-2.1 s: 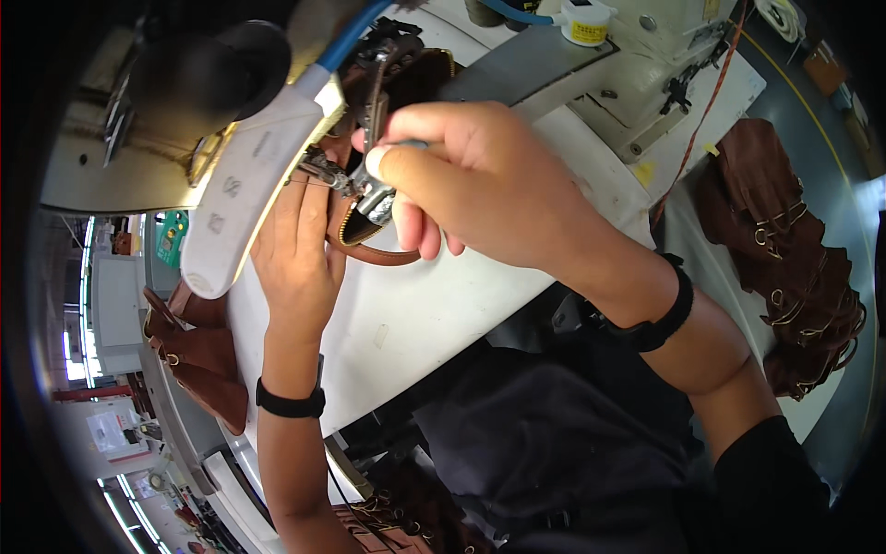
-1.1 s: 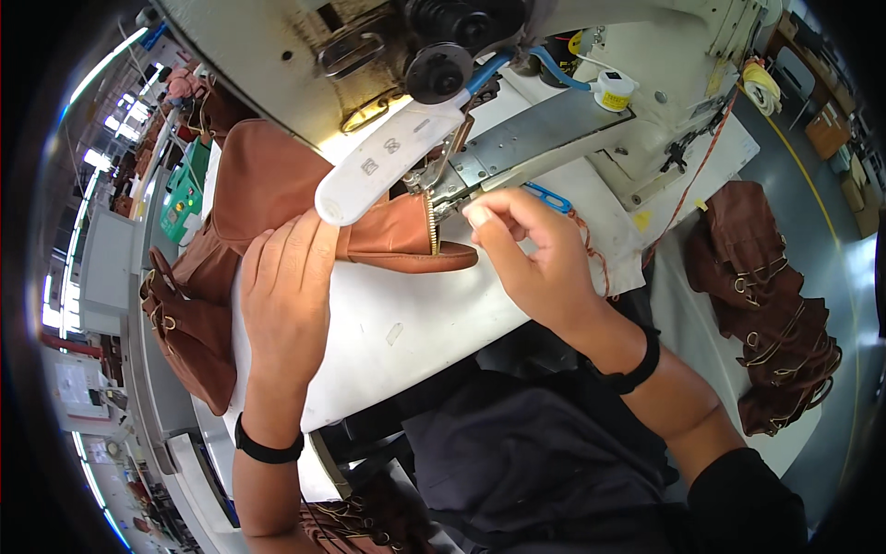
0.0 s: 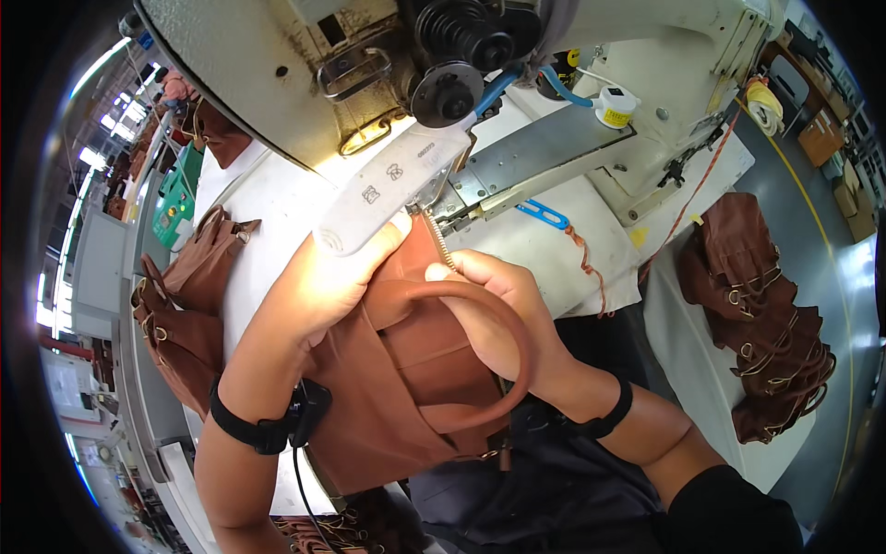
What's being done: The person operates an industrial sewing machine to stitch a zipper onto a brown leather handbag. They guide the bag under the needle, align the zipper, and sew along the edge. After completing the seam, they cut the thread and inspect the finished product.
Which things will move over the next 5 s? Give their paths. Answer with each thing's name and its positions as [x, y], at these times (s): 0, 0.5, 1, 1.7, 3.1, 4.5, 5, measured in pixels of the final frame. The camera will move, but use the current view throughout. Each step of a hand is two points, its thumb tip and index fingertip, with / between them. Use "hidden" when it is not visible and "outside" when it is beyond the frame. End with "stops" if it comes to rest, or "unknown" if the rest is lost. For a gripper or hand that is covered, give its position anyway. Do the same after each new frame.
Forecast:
brown leather handbag with zipper: [401, 367] [400, 372] [411, 367] [390, 349] [380, 347] [414, 358] [398, 352]
left hand: [395, 219]/[407, 226] [405, 223]/[411, 221] [392, 229]/[403, 207] [401, 194]/[412, 181] [455, 451]/[443, 419] [481, 413]/[491, 409] [487, 419]/[495, 414]
right hand: [431, 280]/[424, 293] [441, 268]/[447, 299] [451, 283]/[436, 277] [453, 255]/[435, 241] [518, 389]/[517, 381] [504, 382]/[505, 401] [503, 392]/[509, 415]

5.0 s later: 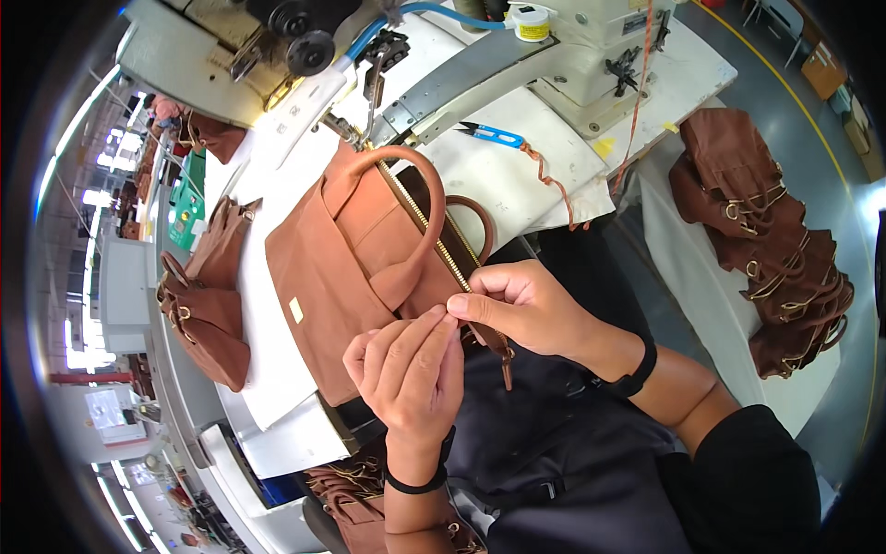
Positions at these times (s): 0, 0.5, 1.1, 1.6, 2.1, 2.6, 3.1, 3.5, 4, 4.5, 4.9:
brown leather handbag with zipper: [357, 270] [365, 252] [372, 235] [377, 242] [368, 230] [355, 220] [346, 224] [332, 223] [308, 201] [305, 192] [301, 203]
left hand: [449, 331]/[449, 320] [431, 288]/[428, 216] [497, 341]/[409, 255] [502, 350]/[417, 263] [481, 311]/[395, 231] [459, 282]/[383, 207] [452, 267]/[384, 192] [438, 246]/[370, 180] [410, 214]/[366, 180] [399, 203]/[360, 173] [370, 199]/[352, 177]
right hand: [456, 300]/[471, 326] [459, 298]/[478, 323] [462, 306]/[486, 337] [466, 322]/[496, 343] [448, 284]/[479, 310] [426, 258]/[457, 286] [416, 240]/[443, 267] [411, 223]/[435, 251] [388, 183]/[402, 213] [380, 159]/[376, 183] [390, 171]/[388, 187]

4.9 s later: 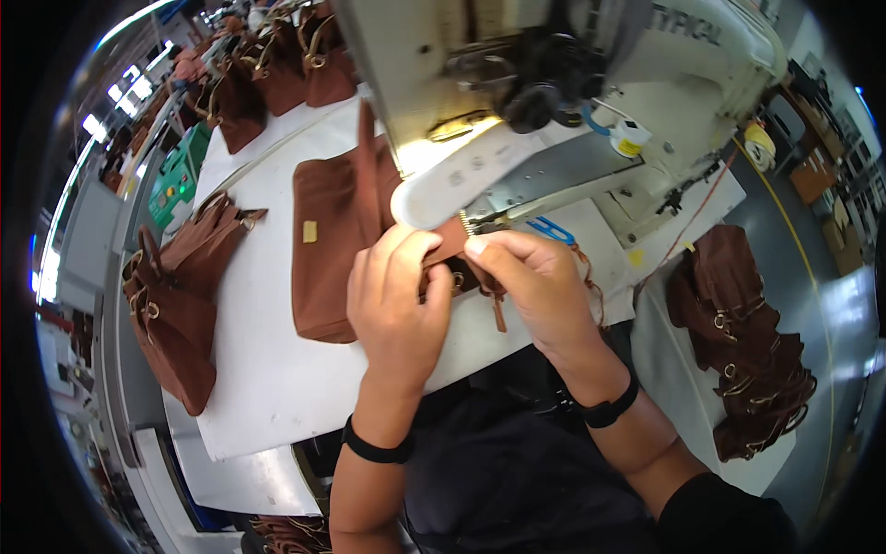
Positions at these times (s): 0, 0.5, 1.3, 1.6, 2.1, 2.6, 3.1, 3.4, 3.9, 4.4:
brown leather handbag with zipper: [357, 242] [357, 243] [347, 239] [342, 240] [346, 243] [348, 224] [353, 213] [362, 206] [344, 234] [356, 248]
sewing machine handwheel: [773, 48] [773, 48] [773, 48] [773, 48] [773, 48] [773, 48] [768, 42] [793, 50] [767, 52] [774, 63]
left hand: [436, 263]/[433, 236] [441, 251]/[446, 233] [431, 238]/[431, 223] [428, 237]/[431, 225] [428, 232]/[434, 216] [435, 230]/[433, 222] [434, 230]/[433, 219] [442, 226]/[440, 218] [421, 230]/[424, 218] [426, 229]/[431, 214]
right hand: [475, 243]/[463, 258] [466, 239]/[454, 248] [476, 206]/[469, 215] [474, 198]/[464, 219] [469, 198]/[459, 209] [653, 184]/[628, 150] [741, 0]/[742, 16] [781, 98]/[771, 95] [776, 33]/[771, 33] [785, 73]/[768, 69]

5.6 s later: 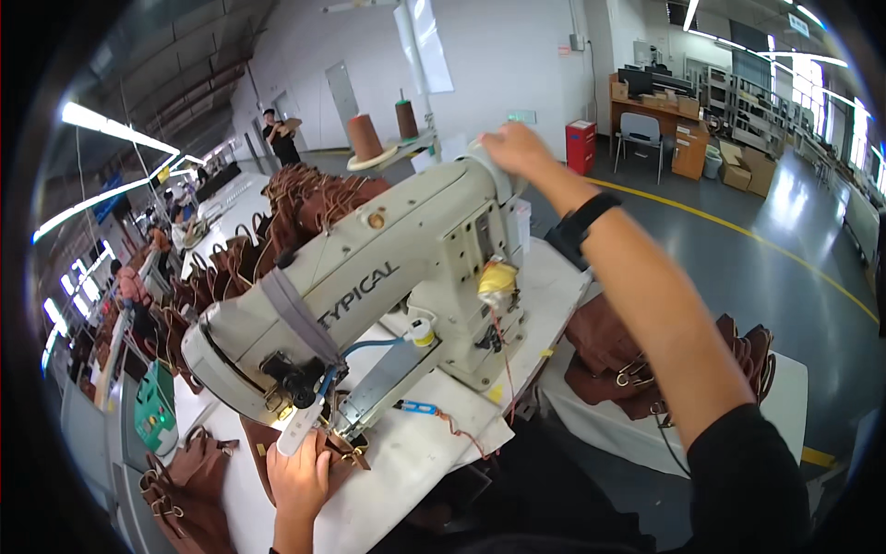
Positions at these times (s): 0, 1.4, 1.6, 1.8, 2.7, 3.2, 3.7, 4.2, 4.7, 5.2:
brown leather handbag with zipper: [298, 450] [306, 469] [325, 482] [361, 506] [387, 506] [387, 504] [392, 504] [377, 503] [381, 490] [370, 492]
sewing machine handwheel: [498, 166] [448, 218] stops
left hand: [330, 453]/[317, 431] [323, 402]/[333, 377] [315, 419]/[326, 390] [317, 435]/[315, 441] [328, 431]/[333, 437] [327, 436]/[331, 442] [343, 455]/[341, 444] [352, 452]/[342, 445] [355, 444]/[338, 427] [356, 439]/[347, 415]
right hand: [490, 132]/[507, 143] [378, 443]/[360, 433] [378, 434]/[359, 424] [378, 420]/[362, 416] [378, 425]/[381, 421] [394, 443]/[397, 426] [367, 452]/[363, 452] [367, 444]/[359, 441] [370, 421]/[392, 427] [367, 422]/[368, 416]

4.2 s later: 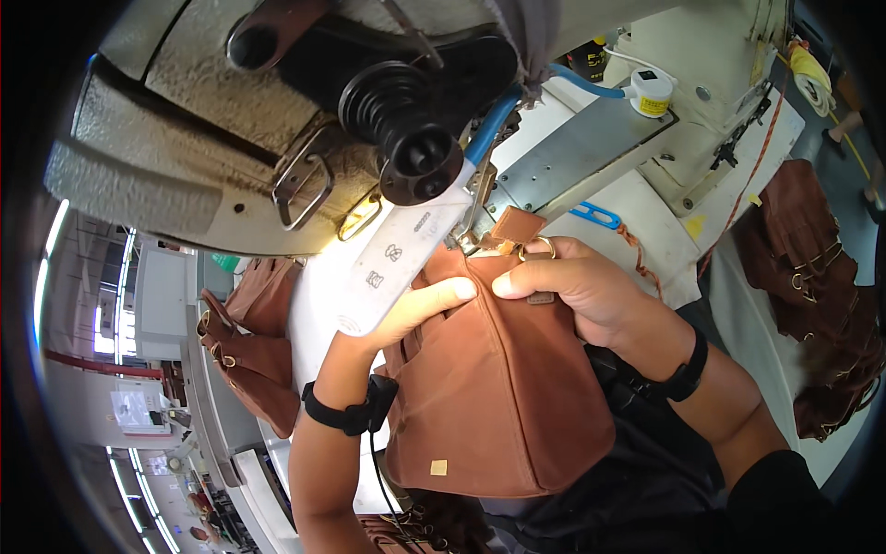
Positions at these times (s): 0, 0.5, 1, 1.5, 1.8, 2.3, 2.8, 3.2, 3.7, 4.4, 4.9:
brown leather handbag with zipper: [491, 381] [505, 363] [487, 367] [489, 363] [494, 360] [511, 361] [511, 358] [507, 359] [503, 349] [505, 349] [431, 338]
left hand: [465, 282]/[448, 267] [473, 272]/[446, 238] [479, 266]/[466, 219] [478, 260]/[464, 226] [486, 266]/[471, 237] [479, 259]/[439, 269] [476, 257]/[439, 270] [476, 255]/[437, 265] [481, 253]/[462, 216] [484, 260]/[441, 261] [412, 264]/[385, 220]
right hand: [500, 279]/[483, 270] [513, 238]/[547, 251] [515, 243]/[517, 230] [513, 212]/[481, 211] [544, 206]/[555, 199] [492, 247]/[551, 262] [498, 231]/[558, 245] [501, 230]/[559, 243] [497, 224]/[555, 240] [496, 224]/[554, 244] [502, 291]/[513, 289]

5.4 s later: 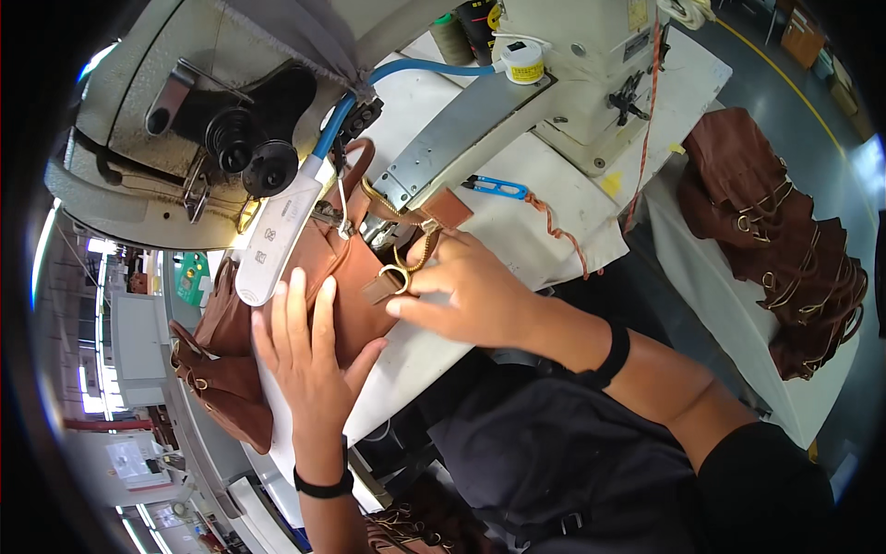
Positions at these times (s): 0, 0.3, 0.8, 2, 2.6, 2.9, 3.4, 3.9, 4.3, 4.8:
brown leather handbag with zipper: [339, 291] [330, 292] [324, 299] [318, 274] [314, 322] [322, 314] [333, 308] [330, 303] [333, 295] [331, 290]
left hand: [383, 340]/[329, 283] [392, 311]/[355, 256] [389, 305]/[364, 259] [401, 299]/[384, 275] [387, 299]/[373, 279] [387, 310]/[368, 288] [395, 307]/[381, 290] [388, 294]/[373, 284] [372, 275]/[364, 276] [365, 268]/[361, 271]
right hand: [400, 311]/[403, 292] [405, 313]/[416, 305] [404, 324]/[426, 333] [448, 255]/[420, 222] [404, 317]/[375, 285] [405, 310]/[372, 277] [411, 301]/[379, 259] [402, 288]/[376, 264] [400, 274]/[382, 274] [400, 276]/[402, 282]

